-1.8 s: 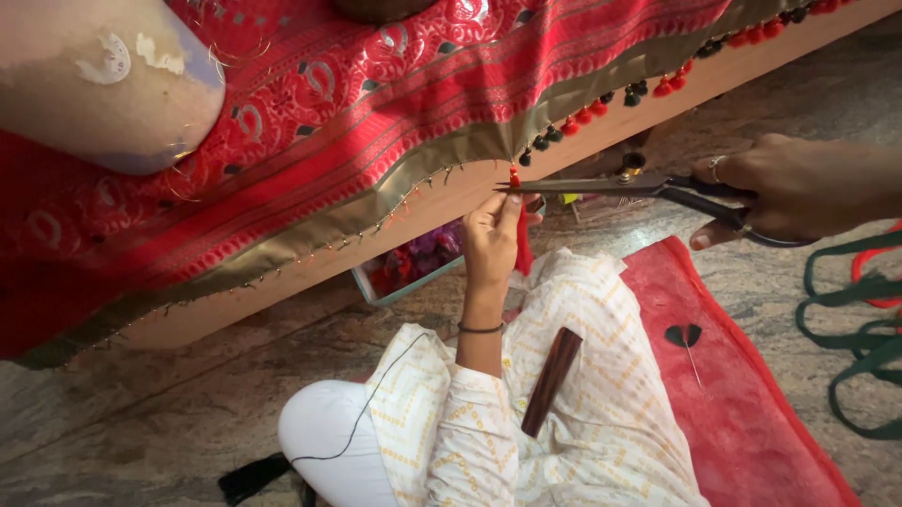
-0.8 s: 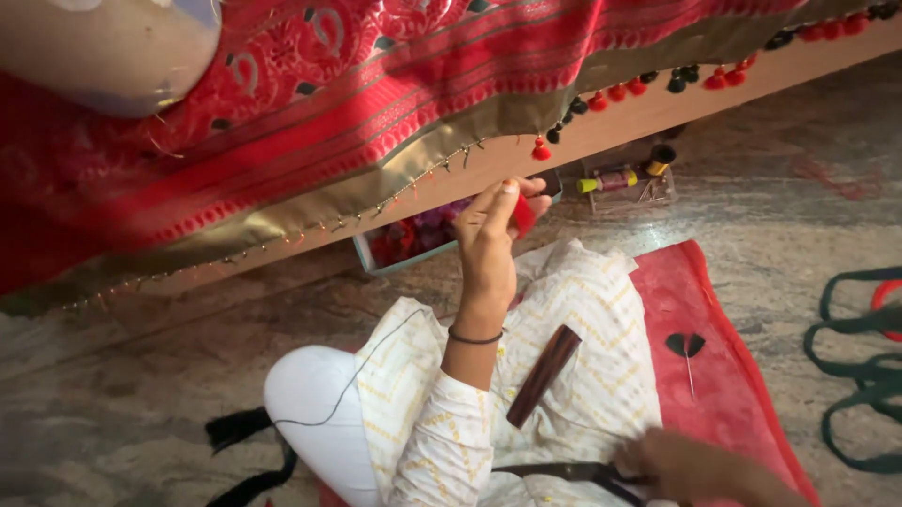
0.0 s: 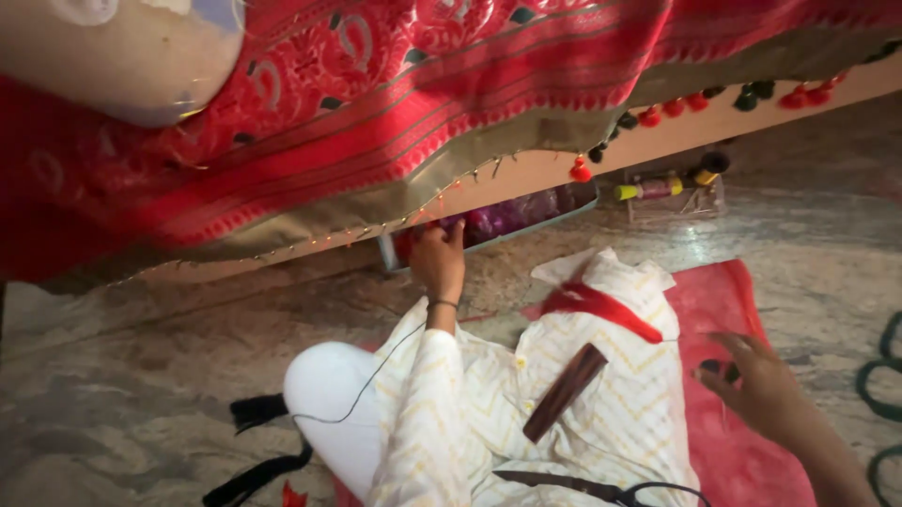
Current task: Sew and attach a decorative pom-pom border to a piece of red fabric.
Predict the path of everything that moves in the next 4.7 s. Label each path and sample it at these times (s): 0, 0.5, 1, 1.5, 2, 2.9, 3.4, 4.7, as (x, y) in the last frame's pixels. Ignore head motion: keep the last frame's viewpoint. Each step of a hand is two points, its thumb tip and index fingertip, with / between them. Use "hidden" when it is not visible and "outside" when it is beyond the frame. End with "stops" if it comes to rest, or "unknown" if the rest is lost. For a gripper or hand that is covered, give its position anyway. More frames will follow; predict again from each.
red thread bundle: (599, 307) (599, 307) (599, 307) (599, 307) (599, 307) (599, 307) (592, 304) (591, 278)
left hand: (462, 226)/(452, 238) (553, 186)/(551, 174) (540, 186)/(543, 178) (550, 186)/(553, 179) (587, 189)/(592, 183) (559, 180)/(562, 166) (549, 194)/(548, 198) (522, 193)/(527, 183)
right hand: (693, 373)/(708, 333) (619, 188)/(606, 177) (714, 119)/(696, 107) (601, 160)/(599, 144) (628, 180)/(675, 118) (669, 376)/(672, 370) (655, 329)/(639, 319) (593, 243)/(587, 219)

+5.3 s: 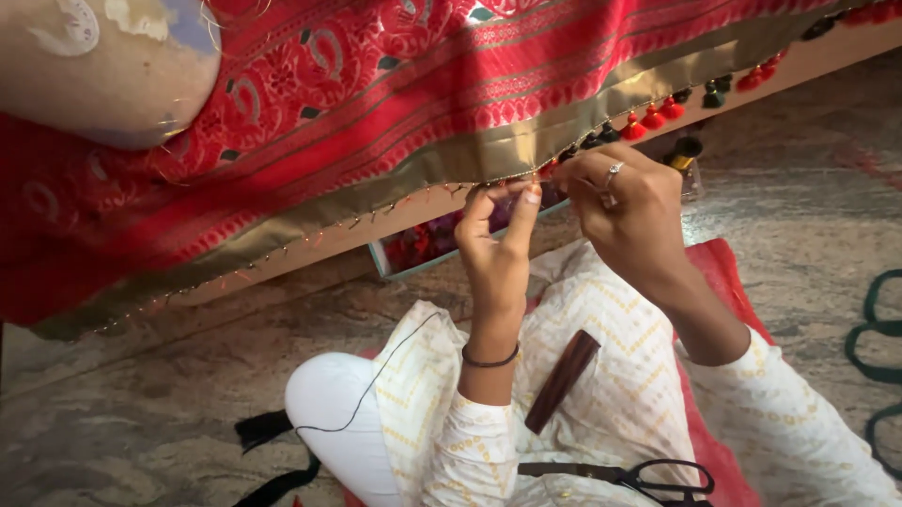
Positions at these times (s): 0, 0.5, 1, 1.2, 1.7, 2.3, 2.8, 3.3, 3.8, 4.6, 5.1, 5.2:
red thread bundle: (585, 247) (580, 235) (563, 227) (560, 225) (551, 218) (520, 244) (513, 200) (523, 68) (516, 226) (523, 220) (546, 237) (561, 245)
left hand: (531, 192)/(530, 184) (537, 196)/(534, 192) (546, 193)/(543, 192) (565, 187)/(549, 171) (538, 179)/(556, 161) (523, 178)/(545, 161) (522, 167)/(542, 166) (516, 176)/(539, 177) (523, 196)/(519, 173) (520, 208)/(505, 200) (522, 186)/(544, 186) (524, 188)/(542, 183)
right hand: (573, 180)/(560, 170) (576, 178)/(567, 170) (566, 187)/(563, 176) (575, 187)/(569, 164) (552, 156)/(541, 147) (541, 148)/(530, 143) (553, 43)/(539, 19) unknown

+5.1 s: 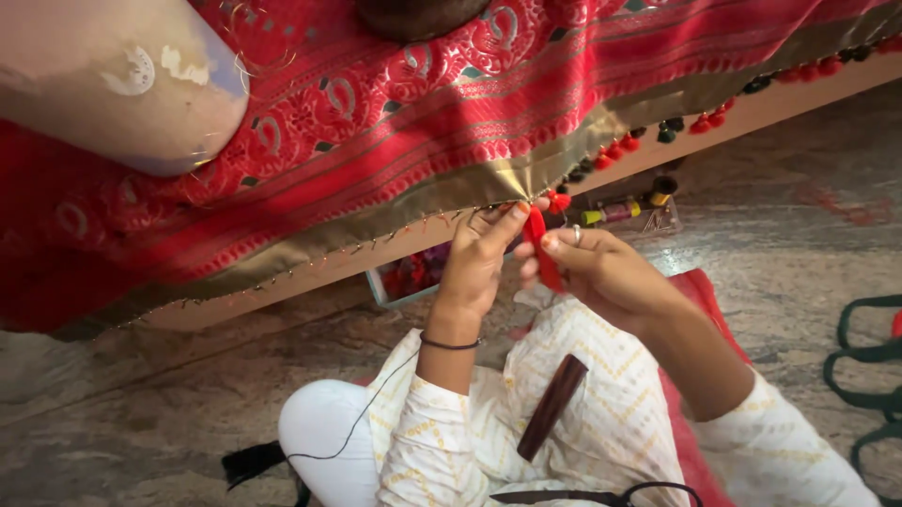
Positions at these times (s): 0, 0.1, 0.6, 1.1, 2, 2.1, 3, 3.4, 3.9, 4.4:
brown comb: (551, 407) (551, 407) (551, 407) (551, 407) (564, 414) (570, 415) (632, 197) (643, 260) (647, 263) (583, 414)
red thread bundle: (543, 249) (556, 256) (534, 222) (557, 257) (553, 241) (549, 237) (543, 234) (543, 239) (540, 225) (546, 235)
left hand: (519, 208)/(539, 208) (521, 210)/(538, 206) (527, 218)/(539, 209) (515, 210)/(514, 194) (534, 193)/(555, 193) (533, 194)/(554, 193) (524, 194)/(545, 195) (530, 196)/(548, 195) (531, 200)/(550, 198) (545, 219)/(558, 216)
right hand: (553, 241)/(528, 254) (568, 250)/(537, 264) (554, 269)/(540, 269) (547, 212)/(531, 217) (564, 422)/(571, 415) (568, 431)/(576, 420) (624, 220)/(590, 202) (625, 237)/(605, 207) (609, 247)/(578, 234) (575, 251)/(565, 239)

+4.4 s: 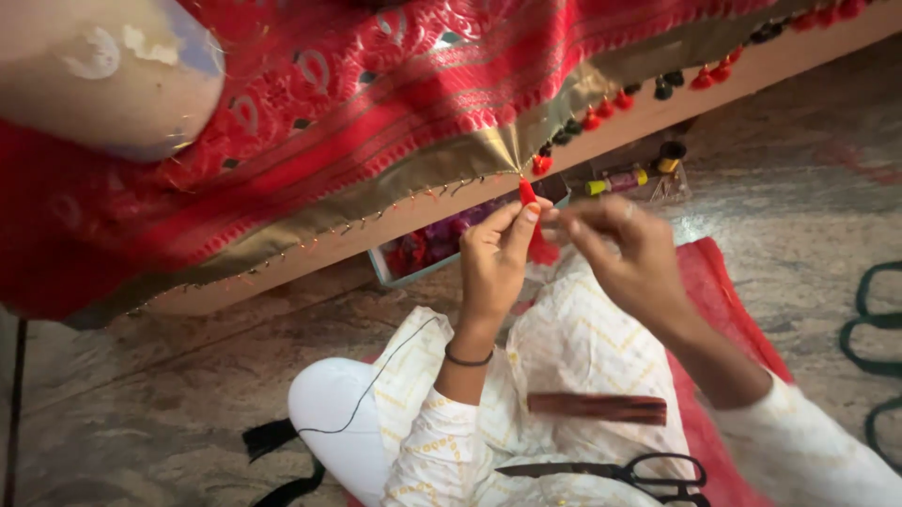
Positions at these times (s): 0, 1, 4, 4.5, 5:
red thread bundle: (536, 225) (539, 241) (522, 241) (525, 245) (516, 221)
left hand: (534, 208)/(548, 205) (538, 198)/(552, 195) (517, 204)/(525, 204) (522, 209)/(531, 206) (517, 219)/(516, 214)
right hand: (567, 241)/(557, 227) (549, 215)/(534, 207) (672, 347)/(688, 345) (542, 212)/(536, 200) (487, 201)/(491, 190)

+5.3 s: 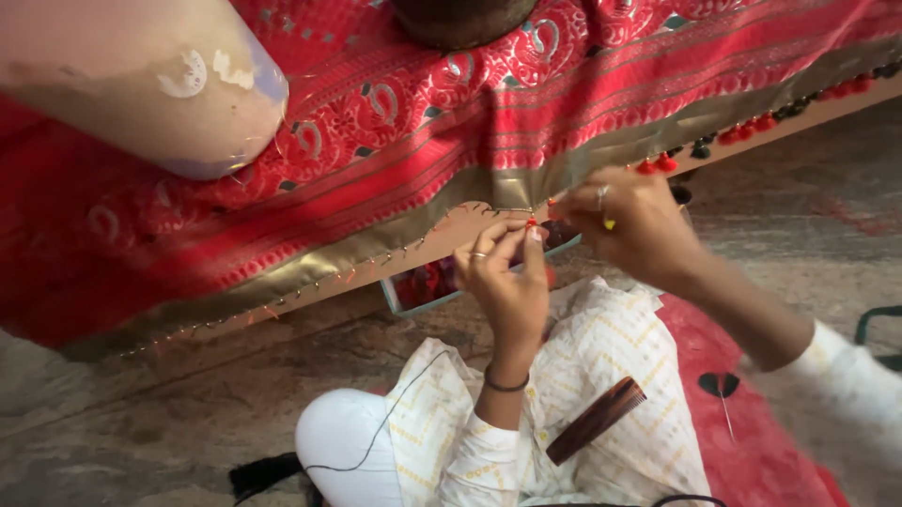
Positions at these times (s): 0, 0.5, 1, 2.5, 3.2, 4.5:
red thread bundle: (538, 242) (529, 229) (531, 260) (536, 225) (546, 250) (550, 237)
right hand: (554, 217)/(546, 208) (559, 237)/(535, 220) (545, 229)/(532, 217) (578, 233)/(559, 214) (555, 218)/(544, 213) (557, 222)/(552, 208)

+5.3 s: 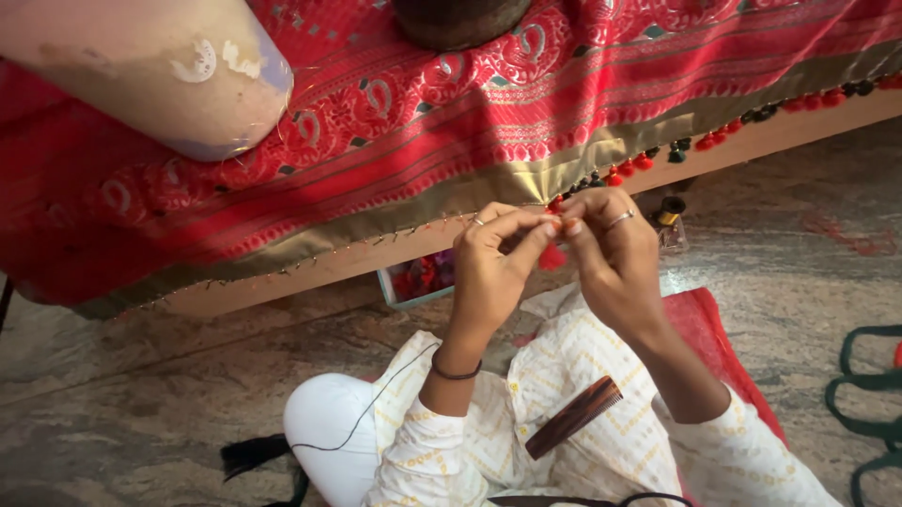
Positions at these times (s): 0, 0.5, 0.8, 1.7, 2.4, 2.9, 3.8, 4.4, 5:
black-handled scissors: (599, 503) (599, 503) hidden hidden outside outside (615, 342) (610, 333) (669, 327)
red thread bundle: (552, 249) (550, 259) (550, 245) (561, 263) (543, 245) (590, 274) (590, 274) (578, 255) (569, 239)
left hand: (547, 223)/(546, 219) (540, 216)/(535, 210) (536, 215)/(536, 213) (545, 211)/(554, 243) (545, 234)/(520, 225) (542, 237)/(536, 238) (517, 232)/(522, 242) (515, 231)/(520, 242) (541, 221)/(545, 211)
right hand: (566, 223)/(566, 222) (562, 211)/(552, 198) (565, 220)/(564, 210) (576, 201)/(575, 201) outside outside (668, 404)/(677, 428) (661, 393)/(673, 415) (708, 389)/(732, 404)

